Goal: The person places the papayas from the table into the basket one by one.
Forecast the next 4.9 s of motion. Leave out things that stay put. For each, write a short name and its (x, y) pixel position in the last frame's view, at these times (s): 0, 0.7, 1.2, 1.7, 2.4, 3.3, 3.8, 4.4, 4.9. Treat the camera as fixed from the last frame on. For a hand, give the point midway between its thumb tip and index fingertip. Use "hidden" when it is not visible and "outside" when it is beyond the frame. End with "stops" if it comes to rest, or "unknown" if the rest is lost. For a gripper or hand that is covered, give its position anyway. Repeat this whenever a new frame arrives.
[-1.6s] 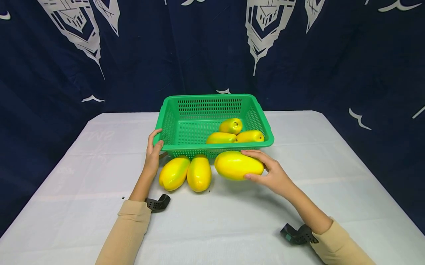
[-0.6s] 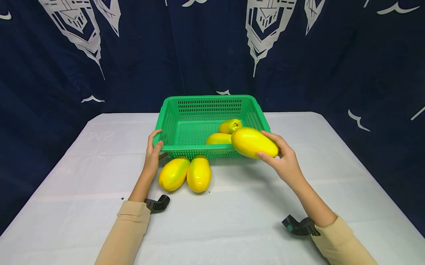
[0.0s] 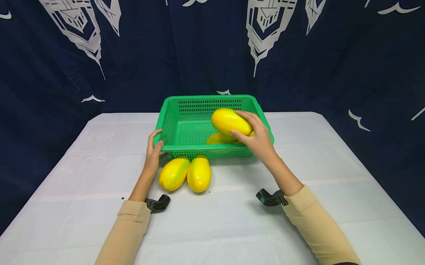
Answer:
yellow papaya: (232, 123) (205, 135) (199, 138) stops
right hand: (238, 122) (210, 131) (207, 135) (208, 133) (214, 140) (202, 173) (198, 185) (205, 176) (206, 172)

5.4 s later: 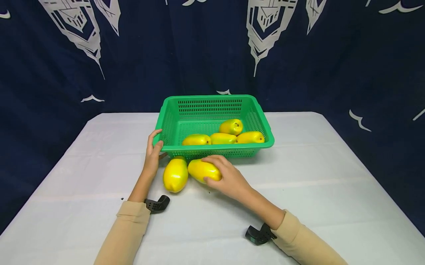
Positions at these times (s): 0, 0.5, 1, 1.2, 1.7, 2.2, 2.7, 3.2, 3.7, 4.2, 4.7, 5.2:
yellow papaya: (205, 172) (209, 166) (215, 158) (218, 155) (230, 141) (234, 131) (216, 120) (210, 124) (202, 121) stops
right hand: (208, 169) (213, 162) (221, 153) (224, 150) (239, 137) (240, 127) (221, 116) (214, 119) (213, 118) (212, 122) (202, 139) (187, 161)

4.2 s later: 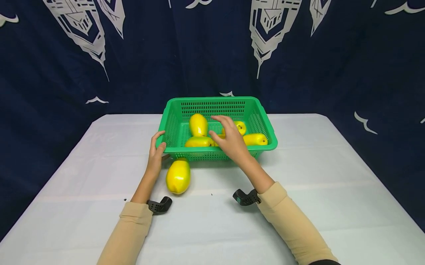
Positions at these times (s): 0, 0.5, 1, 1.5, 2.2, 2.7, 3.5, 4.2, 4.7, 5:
yellow papaya: (178, 177) (178, 177) (178, 177) (178, 177) (179, 177) (179, 177) (177, 175) (186, 158) (212, 131) (218, 121)
right hand: (215, 124) (204, 141) (190, 163) (179, 175) (178, 182) (178, 183) (178, 182) (189, 164) (215, 133) (219, 122)

